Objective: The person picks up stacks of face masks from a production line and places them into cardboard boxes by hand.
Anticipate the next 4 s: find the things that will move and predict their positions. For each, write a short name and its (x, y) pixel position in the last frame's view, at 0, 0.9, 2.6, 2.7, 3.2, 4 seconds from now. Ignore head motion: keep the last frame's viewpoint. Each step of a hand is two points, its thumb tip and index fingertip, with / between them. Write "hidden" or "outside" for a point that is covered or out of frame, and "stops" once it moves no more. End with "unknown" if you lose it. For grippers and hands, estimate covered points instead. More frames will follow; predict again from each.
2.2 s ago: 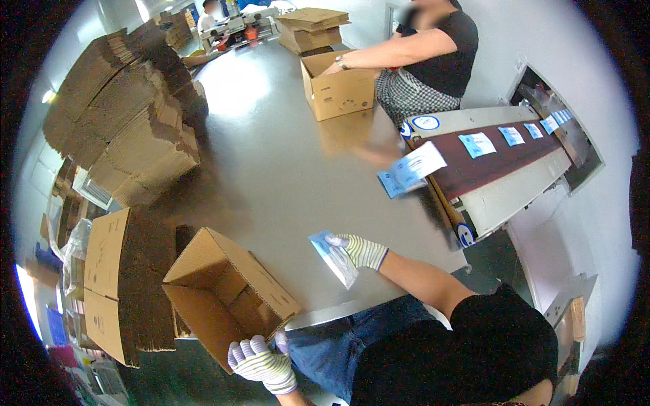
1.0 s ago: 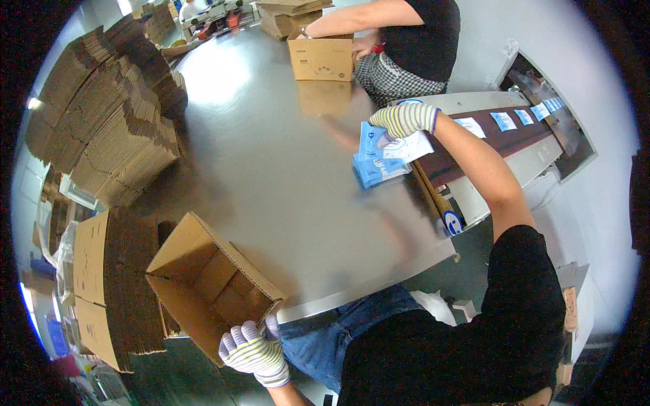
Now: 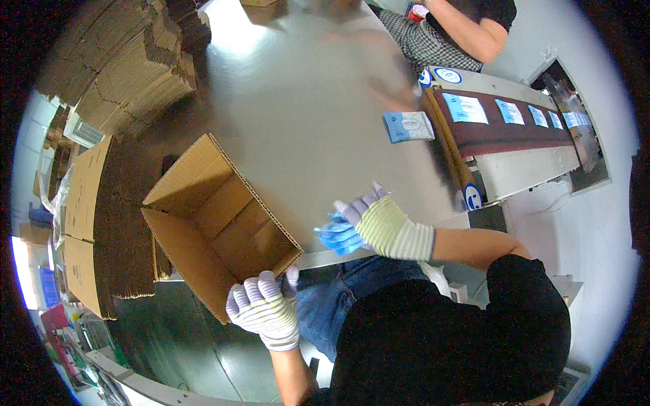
open cardboard box: (219, 227) (238, 227) (228, 219) (229, 221) (238, 227) (229, 228)
stack of blue and white mask packets: (343, 233) (233, 252) (252, 251) stops
stack of blue and white mask packets: (408, 127) (408, 127) (368, 213) (363, 218) (242, 233) (241, 227)
left hand: (292, 264)/(267, 276) (307, 286)/(290, 285) (291, 284)/(283, 274) (294, 285)/(286, 275) (308, 287)/(304, 289) (291, 279)/(282, 275)
right hand: (350, 229)/(340, 207) (258, 251)/(228, 226) (376, 236)/(366, 207) (372, 241)/(357, 214) (252, 244)/(230, 229) (360, 217)/(349, 190)

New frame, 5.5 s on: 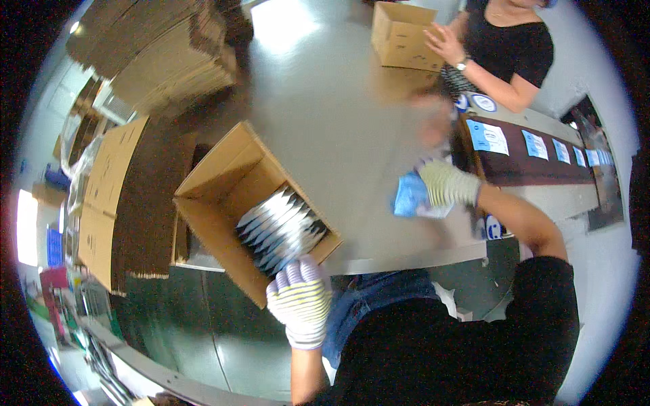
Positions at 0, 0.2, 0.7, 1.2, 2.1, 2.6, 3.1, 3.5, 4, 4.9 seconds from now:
open cardboard box: (254, 211) (259, 211) (272, 213) (312, 191) outside stops
folding cardboard box: (107, 201) (107, 201) (107, 201) (107, 201) (107, 201) (102, 195) (230, 156) (361, 224) (340, 222) (306, 221)
stack of blue and white mask packets: (418, 196) (409, 230) (228, 201) (314, 175) hidden hidden hidden hidden hidden hidden
left hand: (314, 266)/(305, 257) (319, 267)/(310, 259) (333, 280)/(326, 268) (328, 269)/(322, 252) (119, 263)/(100, 254) (119, 273)/(114, 258) (219, 358)/(175, 327) (257, 398)/(235, 332) (211, 330)/(215, 304) (299, 268)/(311, 224)
right hand: (426, 207)/(424, 180) (418, 248)/(413, 210) (246, 202)/(226, 178) (341, 260)/(339, 241) (299, 221)/(295, 198) (300, 225)/(297, 204) (335, 185)/(340, 167) (462, 111)/(442, 100) (414, 124)/(403, 100) (325, 183)/(326, 161)

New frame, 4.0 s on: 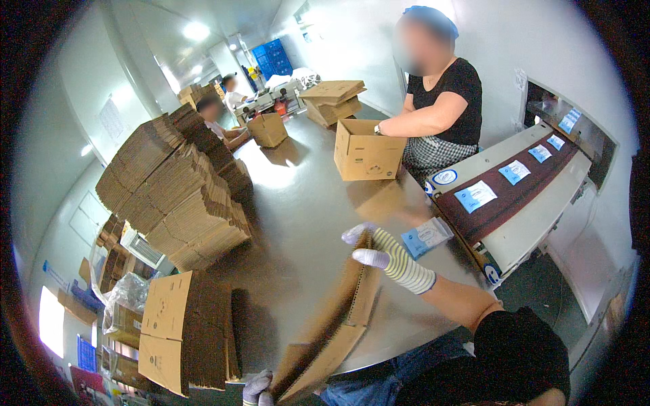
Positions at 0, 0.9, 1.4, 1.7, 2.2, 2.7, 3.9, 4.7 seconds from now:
folding cardboard box: (330, 325) (323, 331) (285, 344) (297, 324) (300, 332) (295, 334) (288, 341) (287, 341)
left hand: (265, 392)/(267, 379) (325, 362)/(324, 332) (267, 370)/(270, 366) (297, 368)/(290, 354) (283, 377)/(259, 366) (334, 371)/(317, 376) (329, 363)/(311, 373) (329, 361)/(311, 372)
right hand: (353, 259)/(347, 244) (327, 305)/(326, 290) (349, 298)/(346, 278) (307, 327)/(309, 288) (332, 351)/(330, 325) (301, 301)/(294, 288) (335, 334)/(331, 329) (334, 336)/(330, 331)

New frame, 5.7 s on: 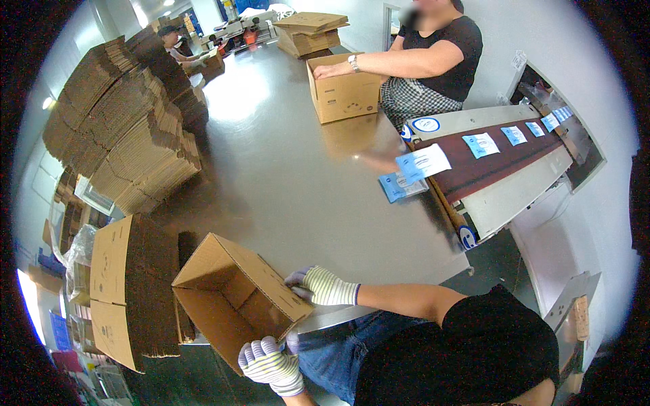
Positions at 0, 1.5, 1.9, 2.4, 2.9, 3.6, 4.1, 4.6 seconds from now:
folding cardboard box: (240, 300) (241, 300) (241, 299) (240, 298) (245, 303) (264, 309) (250, 307) (246, 304)
stack of blue and white mask packets: (402, 186) (402, 186) (400, 179) (373, 257) (349, 255) (279, 326) stops
left hand: (294, 329)/(271, 343) (291, 328)/(272, 344) (293, 328)/(271, 342) (297, 325)/(272, 339) (309, 338)/(295, 345) (346, 347)/(336, 343) (322, 340)/(308, 345) (310, 336)/(295, 341)
right hand: (295, 289)/(290, 282) (358, 182)/(360, 174) (401, 159)/(390, 156) (391, 266)/(395, 247) (352, 272)/(340, 255) (308, 352)/(297, 343) (337, 308)/(321, 288) (386, 169)/(386, 159)

